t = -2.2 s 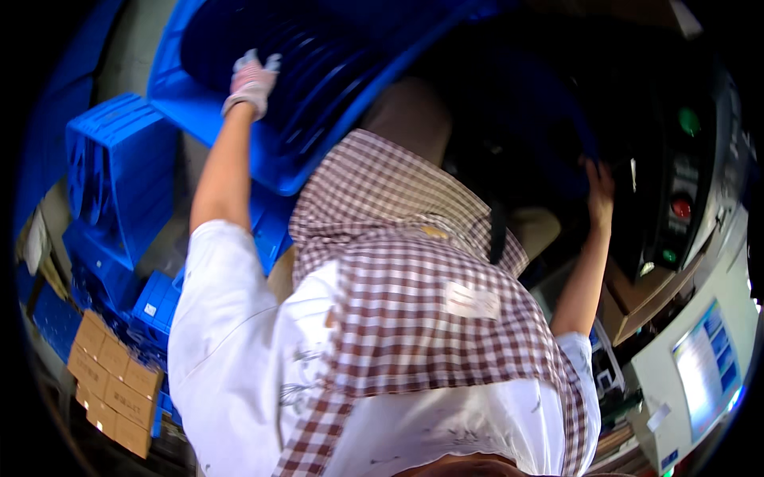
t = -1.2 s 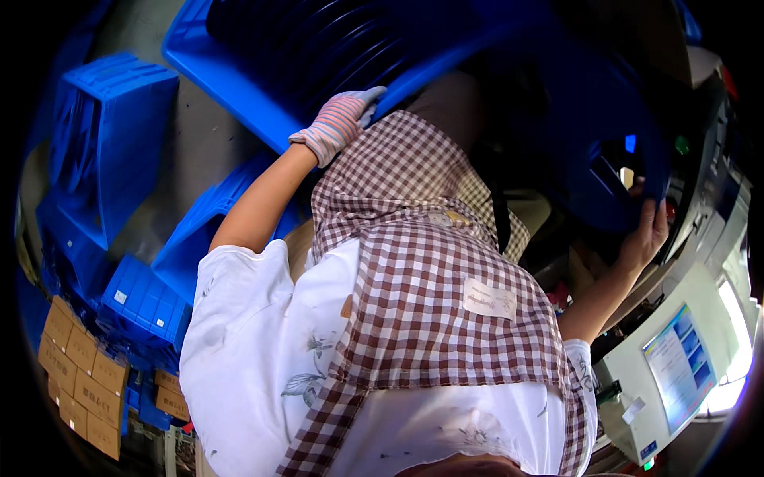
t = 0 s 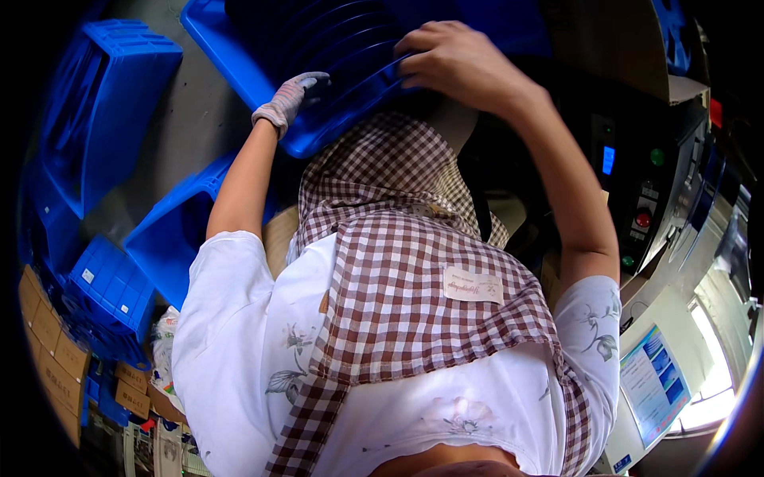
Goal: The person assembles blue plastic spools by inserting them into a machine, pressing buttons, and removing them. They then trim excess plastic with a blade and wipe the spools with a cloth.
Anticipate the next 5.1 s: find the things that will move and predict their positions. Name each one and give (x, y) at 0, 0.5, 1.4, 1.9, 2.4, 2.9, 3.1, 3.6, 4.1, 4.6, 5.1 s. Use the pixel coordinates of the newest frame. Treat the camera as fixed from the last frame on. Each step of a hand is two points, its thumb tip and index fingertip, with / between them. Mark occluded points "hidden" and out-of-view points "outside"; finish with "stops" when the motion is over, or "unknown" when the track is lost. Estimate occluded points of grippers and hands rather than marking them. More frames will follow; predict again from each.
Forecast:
blue plastic spool: hidden hidden (709, 174) (678, 191) (331, 98) (298, 77) (298, 77) hidden hidden hidden hidden
left hand: (314, 79)/(327, 74) (319, 78)/(321, 70) (304, 83)/(304, 63) (329, 71)/(332, 47) (322, 90)/(321, 81) (259, 71)/(256, 63) (307, 38)/(301, 25) (336, 72)/(333, 59) (296, 34)/(296, 20) (289, 52)/(293, 38) (290, 52)/(291, 44)
right hand: (412, 78)/(401, 68) (461, 104)/(454, 92) (689, 203)/(695, 192) (709, 290)/(716, 272) (449, 56)/(410, 48) (342, 48)/(326, 41) (370, 39)/(350, 19) (495, 125)/(500, 103) (504, 141)/(511, 121) (498, 153)/(502, 135) (491, 156)/(493, 140)

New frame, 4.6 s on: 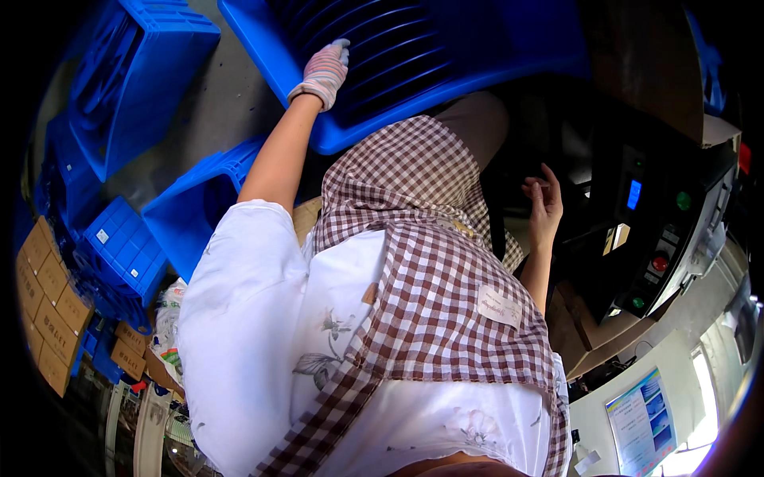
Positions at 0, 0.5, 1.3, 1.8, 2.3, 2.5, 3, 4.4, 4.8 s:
blue plastic spool: hidden hidden hidden (349, 55) (388, 71) (394, 73) (400, 77) (405, 67) (418, 69)
trimming blade with taped handle: hidden hidden (610, 291) (618, 309) (422, 36) (424, 34) (428, 38) (416, 19) hidden
left hand: (341, 57)/(347, 43) (341, 57)/(342, 50) (301, 53)/(296, 46) (335, 57)/(335, 48) (350, 57)/(353, 39) (374, 39)/(362, 46) (381, 39)/(369, 46) (360, 63)/(375, 36) (376, 77)/(368, 53)
right hand: (535, 182)/(541, 165) (528, 186)/(532, 170) (618, 299)/(622, 297) (618, 311)/(622, 305) (427, 39)/(425, 53) (429, 32)/(429, 46) (430, 34)/(434, 42) (422, 32)/(443, 25) (449, 20)/(459, 8)

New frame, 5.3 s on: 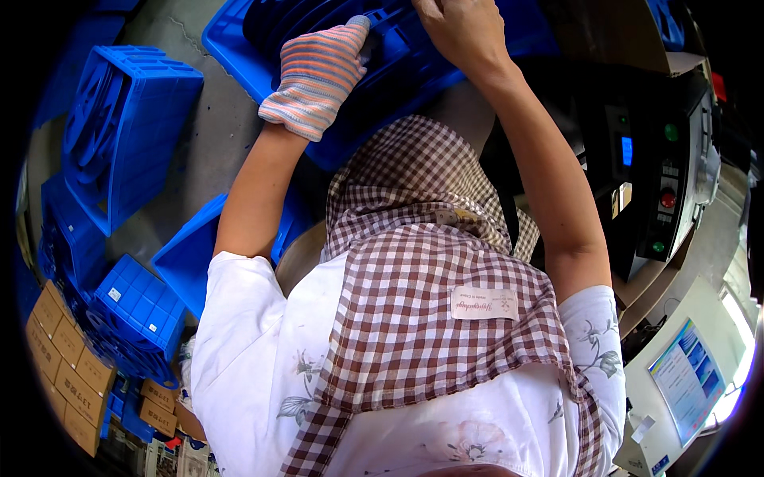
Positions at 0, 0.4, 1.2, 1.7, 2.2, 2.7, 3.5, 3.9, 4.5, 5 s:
blue plastic spool: (396, 54) (395, 57) (383, 68) (384, 58) (387, 44) (381, 55) (395, 49) (393, 46) (393, 50) (397, 42)
trimming blade with taped handle: hidden hidden (378, 5) (411, 4) (447, 5) (422, 23) (474, 5) (477, 1) (463, 11) hidden
left hand: (370, 67)/(349, 38) (368, 69)/(353, 39) (354, 64)/(358, 26) (349, 55)/(352, 16) (330, 47)/(329, 15) (333, 52)/(332, 27) (332, 46)/(328, 22) (343, 39)/(332, 16) (341, 42)/(337, 19) (342, 33)/(332, 10)
right hand: outside outside outside/(408, 3) outside (432, 29)/(445, 17) (418, 35)/(428, 17) outside outside outside outside

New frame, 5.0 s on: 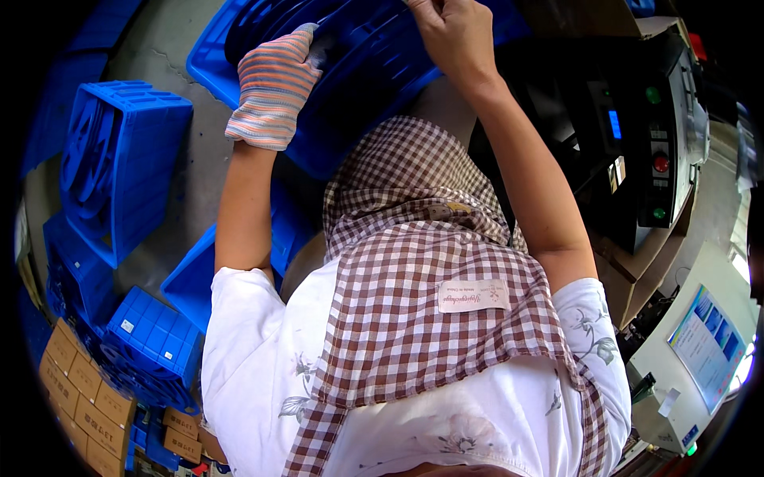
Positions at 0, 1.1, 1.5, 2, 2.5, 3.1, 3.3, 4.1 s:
blue plastic spool: (370, 54) (372, 57) (333, 84) hidden hidden hidden hidden hidden
trimming blade with taped handle: hidden (450, 12) (519, 101) (530, 128) (534, 156) (611, 192) (626, 196) (632, 190)
left hand: (316, 52)/(303, 32) (303, 64)/(300, 41) (299, 107)/(299, 106) (336, 61)/(320, 37) (323, 93)/(317, 81) (367, 135)/(377, 127) (393, 124)/(402, 119) (489, 200)/(491, 201)
right hand: outside (464, 17)/(452, 13) (523, 98)/(515, 95) (534, 125)/(526, 125) (543, 150)/(531, 139) (613, 196)/(625, 188) (624, 198)/(635, 199) (475, 304)/(490, 316)

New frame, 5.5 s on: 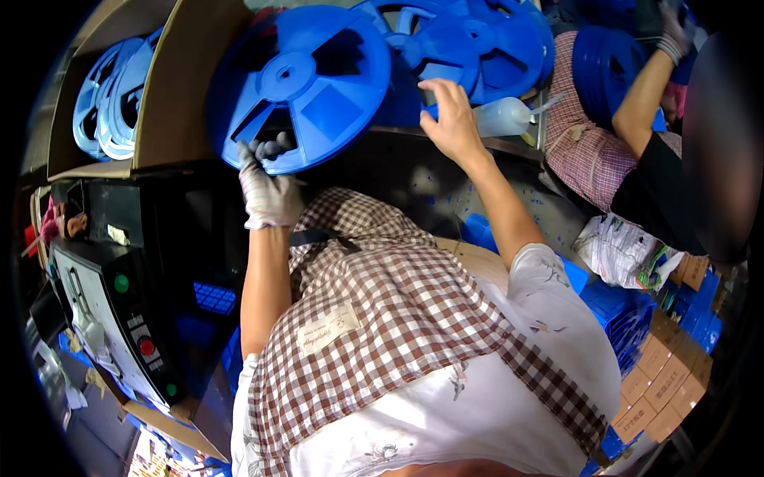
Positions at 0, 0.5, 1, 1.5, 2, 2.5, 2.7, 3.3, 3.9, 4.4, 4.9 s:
stack of blue spool halves: (292, 83) (271, 140) (244, 196) (254, 213) (264, 197) (262, 195) (269, 196) (261, 201) (262, 213) (248, 236) (264, 206)
blue spool half: (400, 36) (399, 57) (385, 41) (259, 187) hidden hidden hidden hidden hidden hidden hidden
blue spool half: hidden hidden hidden hidden hidden (499, 32) (496, 30) (394, 25) (375, 43) (246, 162) hidden
left hand: (238, 143)/(255, 148) (189, 236)/(214, 255) (182, 287)/(210, 299) (200, 266)/(231, 232) (215, 256)/(232, 266) (211, 258)/(236, 273) (218, 259)/(242, 277) (216, 263)/(241, 282) (218, 268)/(237, 280) (199, 276)/(234, 242) (221, 270)/(239, 272)
right hand: (424, 112)/(422, 87) (416, 128)/(413, 107) (397, 90)/(397, 70) (263, 282)/(222, 256) (387, 52)/(421, 14) (378, 40)/(405, 8) (416, 49)/(452, 23) (384, 84)/(386, 51) (338, 86)/(347, 61) (247, 228)/(235, 190) (390, 35)/(428, 9)

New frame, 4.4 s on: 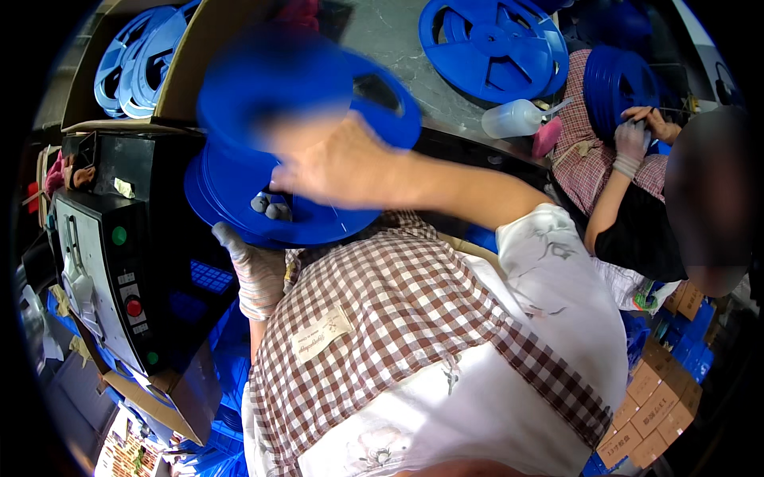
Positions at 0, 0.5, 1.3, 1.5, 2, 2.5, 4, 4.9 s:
stack of blue spool halves: (281, 191) (303, 164) (318, 161) (313, 162) (292, 161) (274, 175) (196, 455) (112, 362)
blue spool half: (492, 42) (492, 42) (520, 23) (515, 12) (349, 36) (357, 46) hidden hidden
left hand: (215, 227)/(258, 200) (239, 228)/(256, 235) (247, 224)/(263, 238) (245, 221)/(260, 232) (242, 206)/(254, 216) (234, 229)/(243, 229) outside (141, 392)/(163, 382)
right hand: (280, 183)/(275, 141) (438, 32)/(476, 16) (436, 25)/outside outside outside outside (210, 442)/(119, 381) (201, 265)/(178, 239)

